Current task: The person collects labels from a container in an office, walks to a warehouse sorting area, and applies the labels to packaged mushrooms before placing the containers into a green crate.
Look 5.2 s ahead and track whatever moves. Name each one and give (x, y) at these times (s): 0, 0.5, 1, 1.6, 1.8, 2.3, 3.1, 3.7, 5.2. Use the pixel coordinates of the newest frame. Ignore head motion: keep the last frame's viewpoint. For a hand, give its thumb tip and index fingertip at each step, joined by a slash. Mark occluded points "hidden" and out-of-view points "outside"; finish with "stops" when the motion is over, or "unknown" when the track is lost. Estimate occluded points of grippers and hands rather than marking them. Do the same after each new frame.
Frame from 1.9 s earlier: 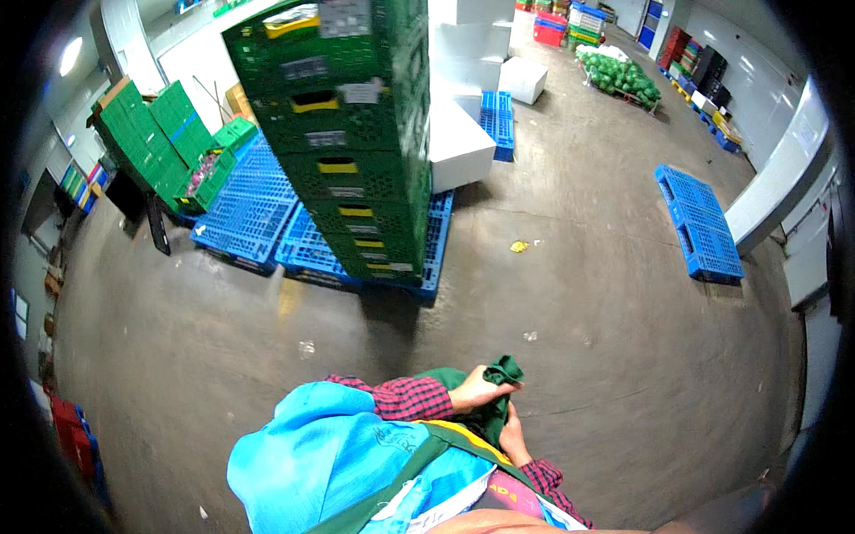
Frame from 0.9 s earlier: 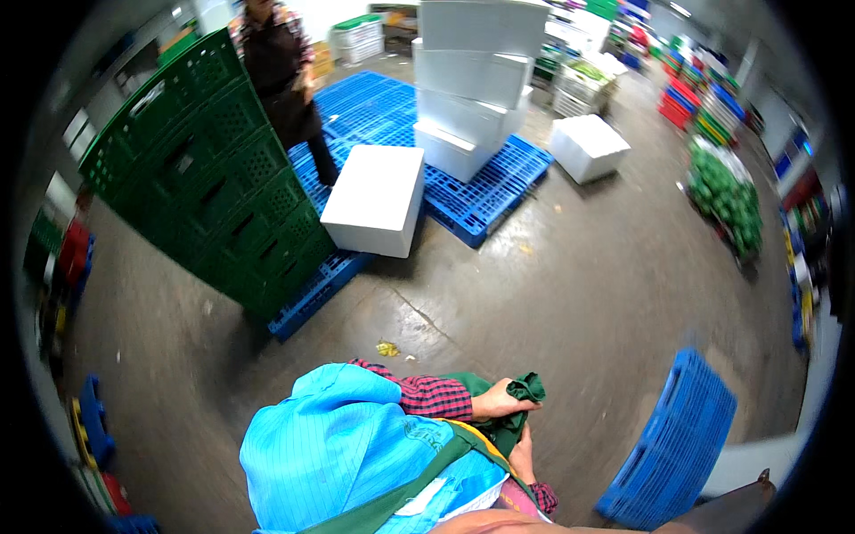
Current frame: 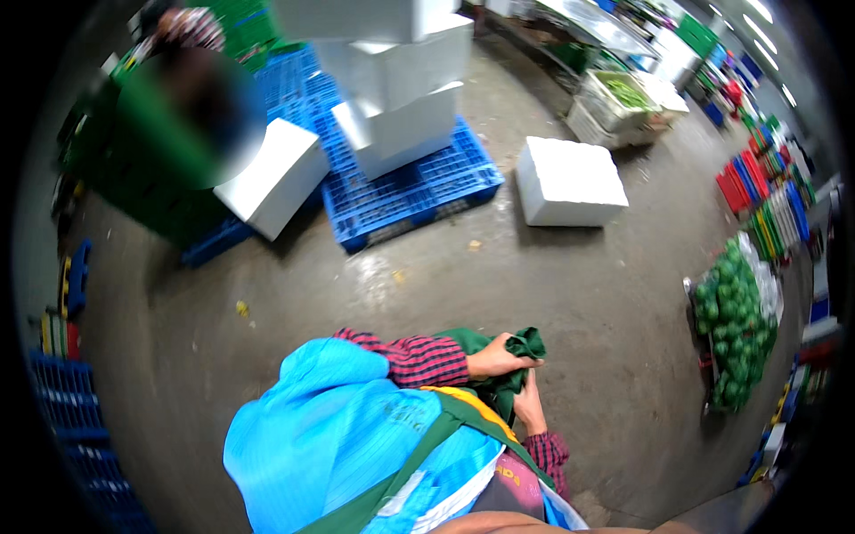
left hand: (538, 364)/(529, 363) (694, 282)/(685, 281) (720, 184)/(718, 183) (737, 146)/(735, 146) (731, 132)/(729, 134) (682, 126)/(680, 127) (710, 112)/(707, 111) (731, 106)/(730, 106) (735, 114)/(734, 115)
right hand: (502, 384)/(518, 358) (651, 301)/(656, 283) (711, 199)/(702, 195) (718, 146)/(717, 145) (717, 141)/(716, 138) (727, 133)/(724, 133) (738, 119)/(736, 120) (744, 120)/(743, 120) (749, 112)/(748, 112)

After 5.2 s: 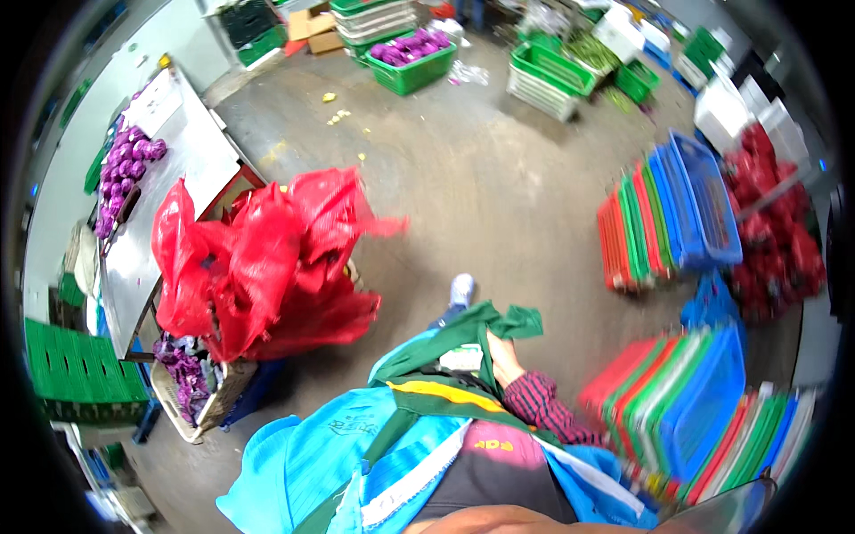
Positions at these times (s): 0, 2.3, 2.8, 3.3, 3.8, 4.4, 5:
left hand: (302, 405)/(297, 406) (655, 87)/(653, 88) (678, 75)/(676, 76) (668, 66)/(667, 68) (648, 33)/(646, 34) (611, 19)/(611, 21) outside
right hand: (483, 328)/(481, 323) (704, 89)/(702, 90) (702, 75)/(700, 76) (686, 55)/(685, 56) (657, 27)/(655, 27) outside outside

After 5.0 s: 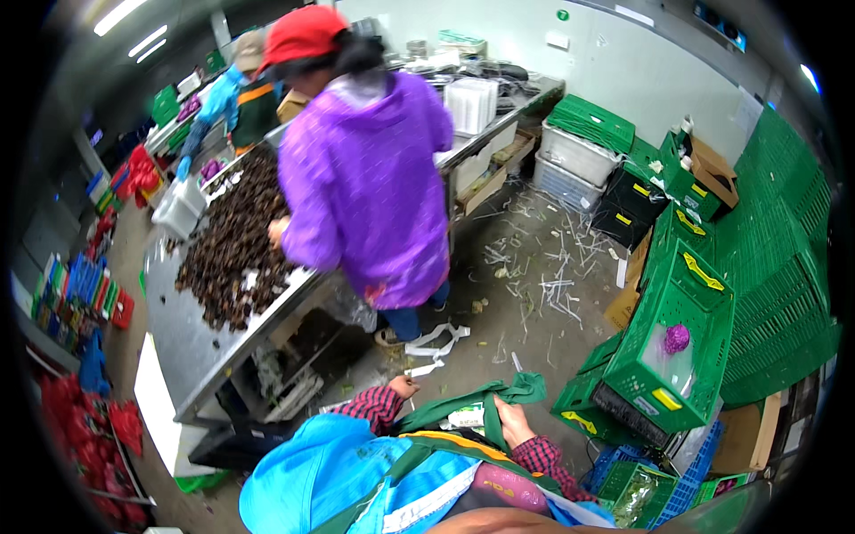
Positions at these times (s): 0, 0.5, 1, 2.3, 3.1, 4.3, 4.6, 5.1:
mint green plastic basket: (461, 39) (461, 39) (461, 39) (461, 39) (461, 39) (459, 41) (452, 43) (459, 56)
left hand: (417, 389)/(413, 385) (472, 302)/(468, 303) (559, 141)/(557, 143) (520, 96)/(520, 100) (530, 98)/(517, 97) (498, 69)/(497, 72) (475, 48)/(465, 42) (460, 15)/(450, 9)
right hand: (488, 394)/(487, 390) (561, 253)/(560, 251) (558, 168)/(556, 169) (523, 92)/(520, 94) (517, 100)/(513, 102) (467, 43)/(467, 45) (475, 45)/(475, 45) (484, 58)/(484, 60)

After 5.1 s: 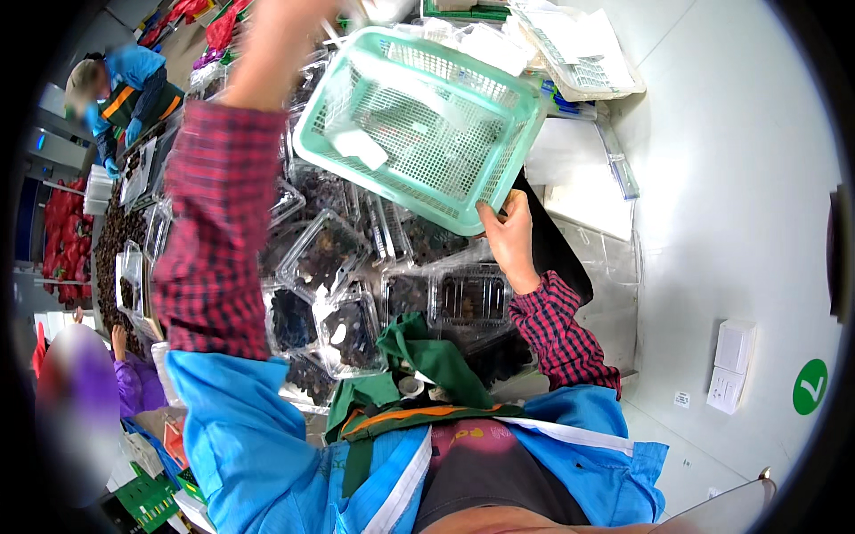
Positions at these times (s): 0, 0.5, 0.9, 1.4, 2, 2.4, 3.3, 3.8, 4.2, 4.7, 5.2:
mint green plastic basket: (421, 129) (439, 144) (446, 155) (473, 166) (618, 292) (625, 406) (559, 458) stops
loose strip of labels: (358, 113) (289, 96) (334, 112) (391, 142) (614, 210) (678, 374) (613, 511) (588, 454) (565, 456) (491, 503) (491, 503)
left hand: outside outside (317, 89)/(313, 40) (348, 125)/(358, 98) (598, 169)/(642, 159) (675, 332)/(704, 336) (601, 484)/(624, 470) (568, 433)/(583, 419) (359, 371)/(358, 353) (368, 410)/(364, 384) (374, 409)/(374, 396)
right hand: (483, 202)/(496, 197) (491, 223)/(500, 220) (496, 241)/(504, 237) (514, 261)/(520, 257) (595, 388)/(597, 385) (570, 476)/(576, 470) (555, 513)/(564, 515) (570, 447)/(581, 449) (597, 445)/(607, 437) (446, 402)/(450, 378) (442, 400)/(449, 381)

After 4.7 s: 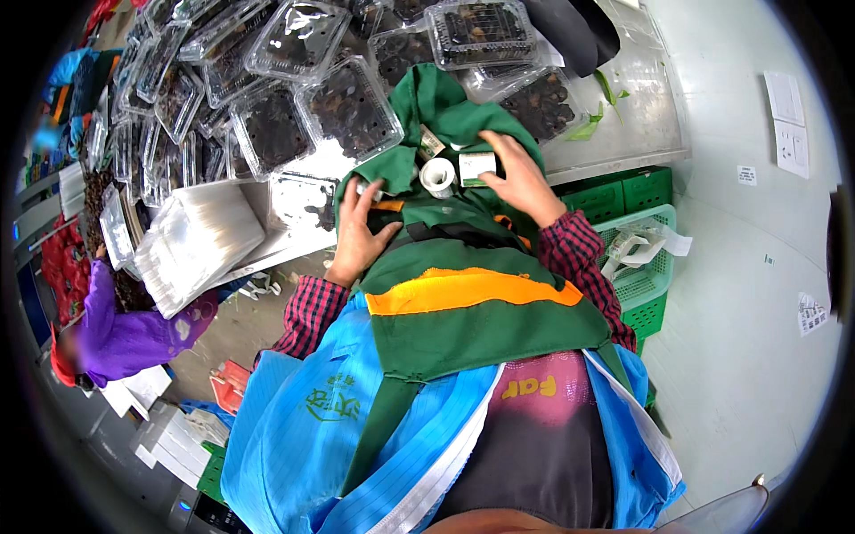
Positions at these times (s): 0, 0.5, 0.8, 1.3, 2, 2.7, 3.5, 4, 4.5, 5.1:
label roll: (477, 168) (462, 172) (456, 180) (457, 184) (639, 223) hidden hidden hidden hidden (618, 295)
thick white label roll: hidden hidden hidden hidden (383, 166) (395, 159) (424, 163) (607, 138) (614, 139) (614, 139)
white label roll: (437, 176) (437, 176) (427, 177) (426, 181) (425, 179) (424, 179) (429, 188) (429, 188) (429, 188) (547, 182)
small label roll: hidden hidden hidden hidden hidden hidden (375, 192) (373, 190) (375, 200) (427, 183)
left hand: (389, 223)/(376, 182) (394, 204)/(390, 180) (425, 205)/(426, 173) (422, 205)/(421, 177) (386, 190)/(365, 156) (403, 184)/(380, 145) (402, 198)/(393, 153) (388, 190)/(366, 150) (375, 224)/(378, 187) (430, 187)/(423, 165)
right hand: (484, 177)/(483, 141) (479, 186)/(481, 158) (468, 193)/(462, 165) (468, 195)/(462, 164) (630, 229)/(647, 216) (425, 166)/(422, 149) (444, 179)/(445, 155) (599, 143)/(605, 132) (486, 128)/(497, 94) (545, 183)/(555, 154)

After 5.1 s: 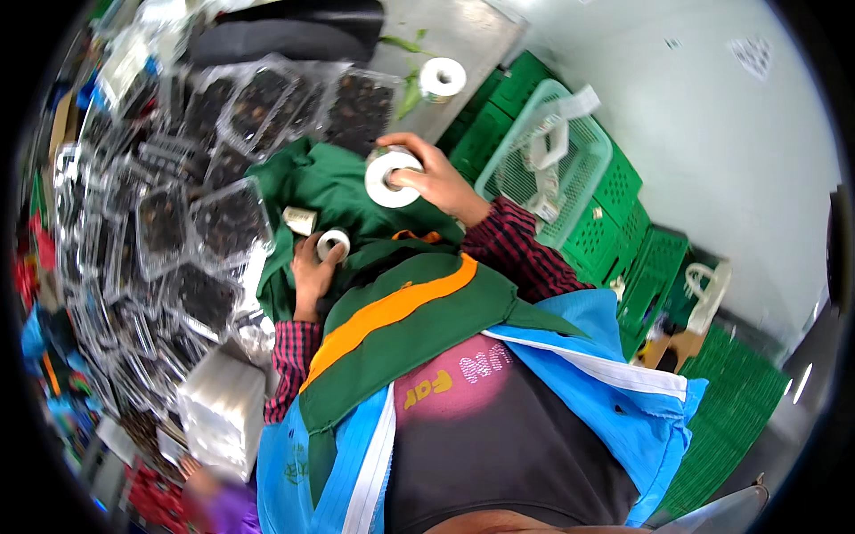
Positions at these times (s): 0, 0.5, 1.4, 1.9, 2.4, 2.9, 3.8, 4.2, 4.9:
mint green plastic basket: (548, 163) (548, 163) (548, 163) (551, 162) (540, 168) (555, 155) (154, 14) (156, 28) (107, 98)
loose strip of labels: (550, 140) (550, 140) (550, 140) (550, 132) (522, 148) (536, 130) (135, 39) (139, 57) hidden
white label roll: (393, 178) (543, 192) hidden hidden hidden hidden hidden hidden hidden
small label roll: (299, 220) (299, 220) (513, 178) hidden hidden hidden hidden hidden hidden
small label roll: (333, 246) (326, 253) (335, 233) (522, 193) hidden hidden hidden hidden hidden
left hand: (336, 248)/(320, 234) (321, 258)/(313, 244) (302, 212)/(322, 194) (516, 178)/(509, 164) (304, 273)/(293, 258) (335, 242)/(342, 228) (337, 264)/(345, 258) (344, 259)/(345, 252) (382, 290)/(383, 286)
right hand: (394, 178)/(385, 147) (472, 169)/(482, 148) (495, 190)/(512, 161) (542, 201)/(552, 188) (552, 225)/(554, 220) (586, 222)/(587, 215) outside outside (382, 285)/(371, 287)

